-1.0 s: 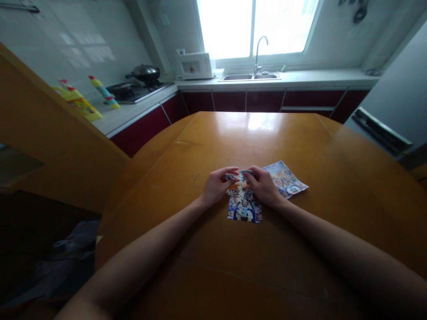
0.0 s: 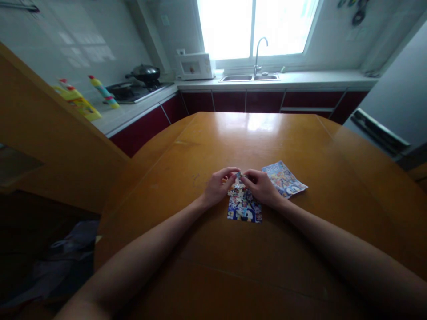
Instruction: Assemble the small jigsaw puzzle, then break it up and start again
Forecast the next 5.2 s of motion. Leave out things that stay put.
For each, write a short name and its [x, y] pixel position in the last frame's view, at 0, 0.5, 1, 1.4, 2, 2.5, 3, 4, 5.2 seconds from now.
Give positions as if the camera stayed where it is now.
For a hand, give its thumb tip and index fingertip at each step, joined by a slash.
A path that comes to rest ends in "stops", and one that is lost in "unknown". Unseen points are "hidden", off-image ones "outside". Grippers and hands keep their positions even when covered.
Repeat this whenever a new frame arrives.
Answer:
left hand: [237, 177]/[240, 172] [238, 177]/[237, 178] [236, 177]/[238, 176] [235, 174]/[237, 174] [239, 179]/[238, 179] [236, 179]/[239, 177] [241, 186]/[244, 175] [239, 179]/[242, 177] [234, 179]/[237, 171]
right hand: [241, 178]/[241, 183] [240, 180]/[242, 186] [241, 179]/[242, 184] [242, 178]/[242, 182] [242, 178]/[243, 183] [246, 178]/[244, 182] [251, 178]/[245, 180] [244, 177]/[243, 181] [245, 184]/[242, 178]

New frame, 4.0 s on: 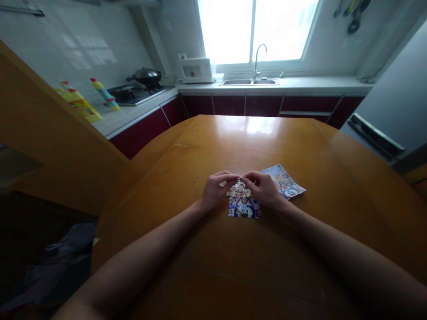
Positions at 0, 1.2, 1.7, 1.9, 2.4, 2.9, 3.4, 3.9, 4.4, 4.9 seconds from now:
left hand: [238, 182]/[241, 179] [233, 182]/[236, 174] [234, 187]/[236, 180] [230, 178]/[233, 179] [236, 202]/[236, 197] [234, 189]/[235, 190] [238, 182]/[239, 179] [239, 182]/[235, 185] [237, 180]/[234, 182] [235, 181]/[236, 178]
right hand: [243, 180]/[242, 183] [244, 186]/[241, 181] [252, 179]/[247, 181] [240, 196]/[244, 195] [246, 193]/[243, 195] [244, 197]/[242, 201] [242, 184]/[243, 188] [244, 182]/[245, 186] [247, 180]/[246, 186] [247, 179]/[243, 181]

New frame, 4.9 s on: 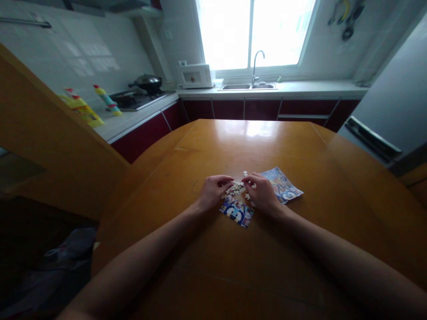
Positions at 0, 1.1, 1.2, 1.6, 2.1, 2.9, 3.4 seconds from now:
left hand: [234, 184]/[235, 181] [233, 199]/[232, 200] [234, 196]/[233, 197] [235, 194]/[236, 193] [237, 194]/[236, 195] [240, 204]/[242, 201] [239, 208]/[237, 205]
right hand: [246, 183]/[242, 184] [240, 202]/[239, 195] [239, 201]/[238, 193] [241, 199]/[237, 199] [240, 195]/[240, 195] [249, 205]/[249, 205] [252, 191]/[252, 196]

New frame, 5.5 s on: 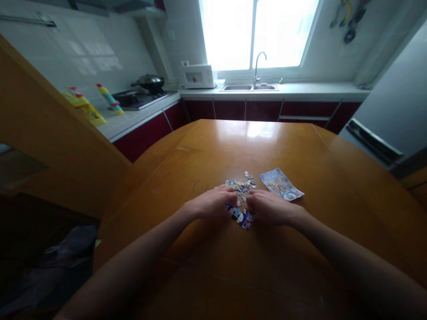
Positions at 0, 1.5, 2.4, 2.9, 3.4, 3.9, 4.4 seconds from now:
small colorful jigsaw puzzle: [241, 203] [241, 194] [239, 196] [238, 198] [242, 196] [244, 195] [239, 195]
right hand: [256, 215]/[253, 213] [241, 184]/[244, 190] [246, 187]/[244, 190] [239, 188]/[240, 193] [250, 187]/[254, 193] [250, 200]/[252, 201] [243, 186]/[243, 188]

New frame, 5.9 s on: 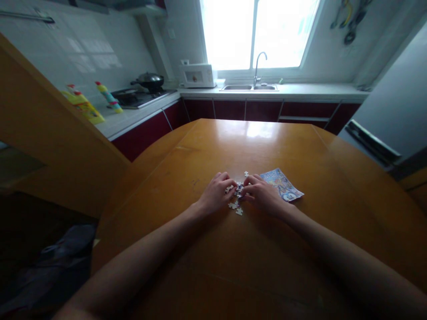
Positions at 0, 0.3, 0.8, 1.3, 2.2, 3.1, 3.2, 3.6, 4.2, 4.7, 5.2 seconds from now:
left hand: [237, 187]/[237, 190] [243, 188]/[242, 187] [241, 197]/[244, 189] [237, 189]/[245, 184] [232, 181]/[234, 183] [229, 182]/[230, 180] [227, 179]/[228, 179] [220, 172]/[224, 173] [222, 184]/[226, 181] [228, 200]/[233, 180] [228, 186]/[231, 186]
right hand: [244, 197]/[241, 198] [243, 184]/[245, 188] [250, 188]/[248, 185] [253, 180]/[249, 181] [252, 189]/[250, 190] [250, 183]/[244, 179] [246, 187]/[241, 181] [245, 188]/[238, 184] [248, 186]/[242, 184] [238, 205]/[234, 206] [247, 186]/[242, 187]

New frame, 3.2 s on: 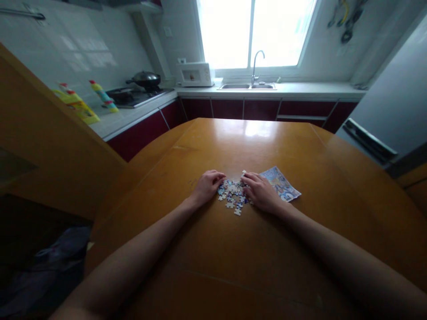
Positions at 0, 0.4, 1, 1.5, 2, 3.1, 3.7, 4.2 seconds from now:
small colorful jigsaw puzzle: [233, 194] [229, 194] [232, 194] [228, 196] [230, 200] [223, 201] [189, 187] [198, 190]
puzzle reference picture card: [280, 185] [275, 185] [284, 184] [284, 184] [284, 184] [280, 185] [282, 186] [247, 197]
left hand: [225, 179]/[226, 179] [218, 173]/[222, 173] [220, 184]/[224, 181] [226, 200]/[232, 180] [226, 186]/[230, 186] [267, 202]/[266, 186] [212, 190]/[215, 180] [199, 181]/[199, 171]
right hand: [245, 187]/[239, 181] [243, 188]/[236, 184] [247, 186]/[240, 184] [236, 205]/[232, 206] [245, 186]/[241, 187] [291, 180]/[285, 179] [294, 182]/[287, 181] [249, 206]/[246, 202]

